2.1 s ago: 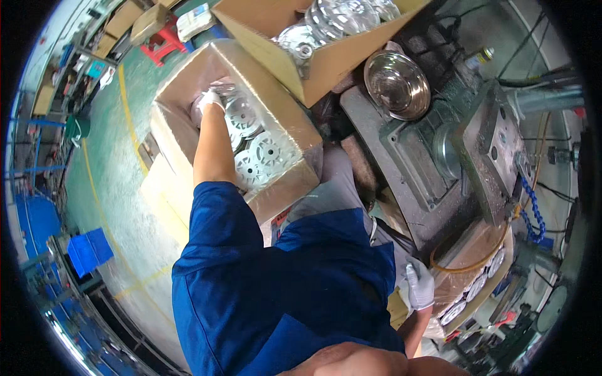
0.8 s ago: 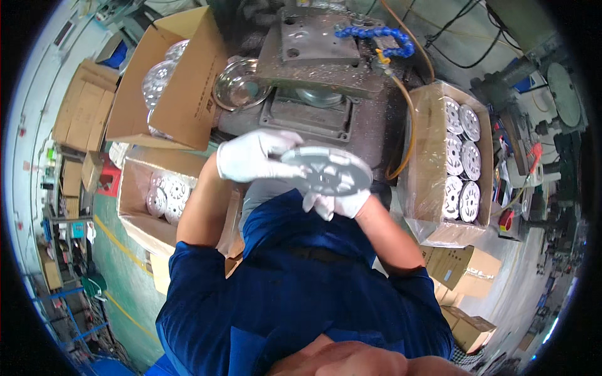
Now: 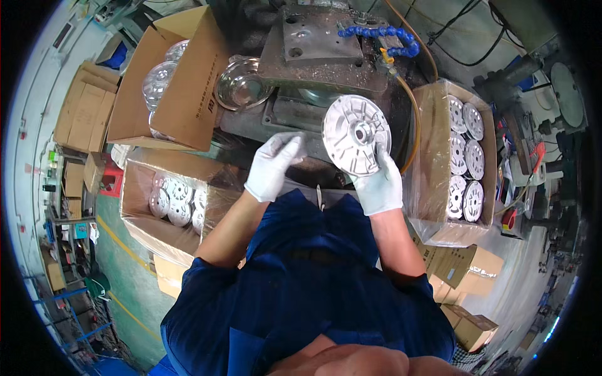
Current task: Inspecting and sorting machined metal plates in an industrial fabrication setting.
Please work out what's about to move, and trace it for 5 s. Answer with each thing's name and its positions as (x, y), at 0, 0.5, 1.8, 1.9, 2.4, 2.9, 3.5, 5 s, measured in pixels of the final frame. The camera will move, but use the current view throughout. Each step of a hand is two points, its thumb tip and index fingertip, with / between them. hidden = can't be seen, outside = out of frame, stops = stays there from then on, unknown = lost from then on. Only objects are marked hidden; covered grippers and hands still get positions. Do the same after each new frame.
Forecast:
round machined metal plate: (357, 135) (381, 151) (421, 171) (420, 171) (419, 171) (418, 171) (421, 170) (419, 163)
left hand: (300, 144)/(303, 139) (342, 212)/(351, 189) (291, 311)/(356, 320) (292, 309)/(360, 315) (287, 315)/(350, 330) (305, 305)/(360, 309) (291, 300)/(343, 308) (278, 331)/(328, 273)
right hand: (384, 147)/(369, 133) (401, 160)/(388, 151) (438, 182)/(426, 165) (439, 182)/(426, 165) (439, 183)/(425, 166) (437, 182)/(425, 165) (439, 181)/(426, 164) (437, 176)/(423, 159)

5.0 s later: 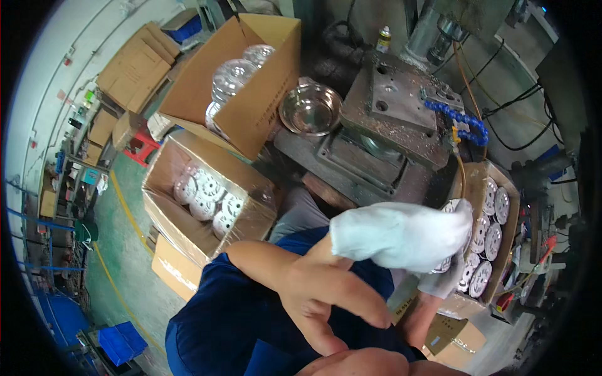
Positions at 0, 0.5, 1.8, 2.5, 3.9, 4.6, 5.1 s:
round machined metal plate: (450, 235) (448, 238) (447, 233) (423, 241) (395, 106) stops
left hand: (330, 358)/(390, 314) (321, 361)/(421, 279) (363, 233)/(369, 225) (306, 182)/(320, 175) (296, 201)/(311, 198) (323, 213)/(327, 207) (313, 189)/(308, 167)
right hand: (460, 250)/(453, 232) (459, 249)/(451, 231) (459, 249)/(454, 232) (446, 244)/(456, 228) (387, 152)/(391, 143) (348, 194)/(347, 195) (304, 214)/(311, 209)

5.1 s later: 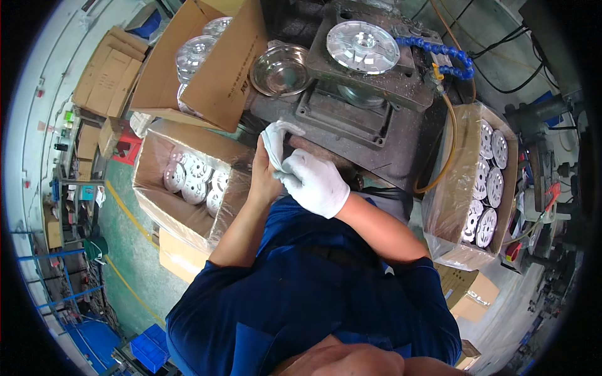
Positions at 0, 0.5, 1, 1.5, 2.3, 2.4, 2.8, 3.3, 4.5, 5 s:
round machined metal plate: (363, 47) (363, 47) (363, 47) (363, 47) (363, 47) (363, 47) (363, 47) (363, 47) (343, 32) (362, 39)
left hand: (291, 149)/(283, 128) (255, 116)/(281, 122) (255, 102)/(264, 98) (236, 99)/(263, 81) (300, 102)/(287, 85) (309, 108)/(290, 88) (310, 117)/(271, 85) (322, 183)/(347, 144) (309, 37)/(309, 44) (334, 43)/(326, 64)
right hand: (285, 177)/(290, 171) (275, 189)/(278, 185) (271, 187)/(276, 183) (300, 167)/(297, 153) (304, 166)/(305, 160) (291, 165)/(298, 160) (287, 200)/(286, 191) (315, 216)/(286, 172) (369, 206)/(373, 199) (371, 209)/(376, 202)

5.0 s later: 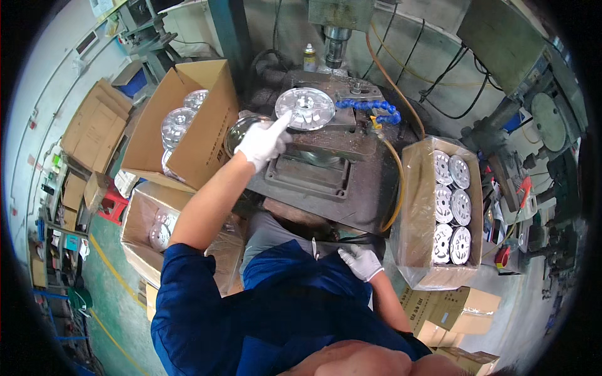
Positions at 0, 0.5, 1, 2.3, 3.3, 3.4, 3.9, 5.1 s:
left hand: (286, 114)/(282, 133) (309, 100)/(279, 93) (303, 90)/(275, 89) (310, 95)/(281, 97) (309, 89)/(284, 86) stops
right hand: (341, 254)/(346, 248) (340, 256)/(346, 250) (340, 254)/(346, 248) (341, 252)/(348, 247) (330, 248)/(330, 247) (331, 238)/(319, 246) stops

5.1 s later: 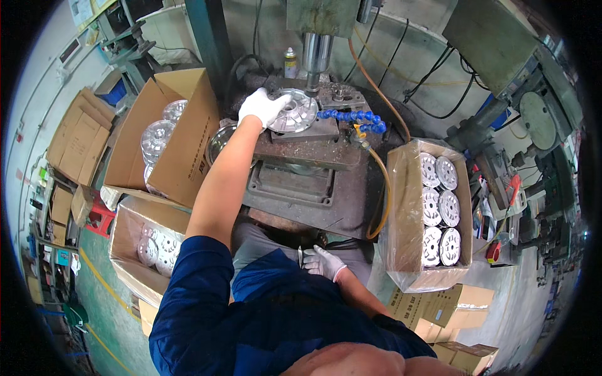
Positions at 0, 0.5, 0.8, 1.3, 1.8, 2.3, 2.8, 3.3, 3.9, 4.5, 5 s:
round machined metal plate: (292, 111) (291, 106) (290, 105) (261, 113) (249, 248) (409, 230) (441, 212) (427, 165) stops
left hand: (289, 99)/(266, 96) (277, 83)/(257, 87) (269, 86)/(259, 88) (236, 93)/(232, 97) (236, 231)/(243, 236) (288, 214)/(295, 225) (269, 221)/(276, 231) (254, 230)/(258, 236) (164, 240)/(176, 240) (157, 261)/(164, 255) (162, 253)/(156, 265)
right hand: (316, 246)/(304, 253) (318, 246)/(306, 252) (320, 245)/(307, 250) (319, 246)/(307, 251) (291, 259)/(294, 230) (424, 241)/(420, 236) (450, 220)/(447, 217) (430, 171)/(434, 177) (421, 207)/(420, 213) (343, 246)/(346, 253) (354, 257)/(358, 260)

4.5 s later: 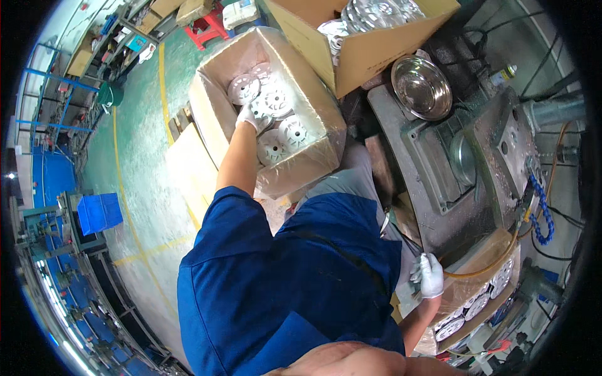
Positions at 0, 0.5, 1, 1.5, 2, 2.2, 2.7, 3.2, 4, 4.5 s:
round machined metal plate: (244, 89) (246, 89) (254, 88) (232, 82) (421, 132) (444, 179) (444, 190) (420, 194) (504, 124) (501, 126)
left hand: (245, 104)/(256, 103) (256, 99)/(238, 105) (234, 93)/(240, 85) (217, 84)/(224, 78) (392, 109)/(399, 113) (426, 153)/(427, 159) (431, 165)/(428, 168) (418, 165)/(408, 135) (514, 118)/(503, 96) (512, 121)/(487, 96)
right hand: (422, 255)/(416, 261) (412, 265)/(409, 269) (406, 259)/(408, 266) (400, 255)/(399, 260) (444, 207)/(421, 193) (465, 218)/(433, 199) (470, 222)/(444, 207) (416, 222)/(420, 211) (391, 248)/(393, 241) (392, 246)/(395, 242)

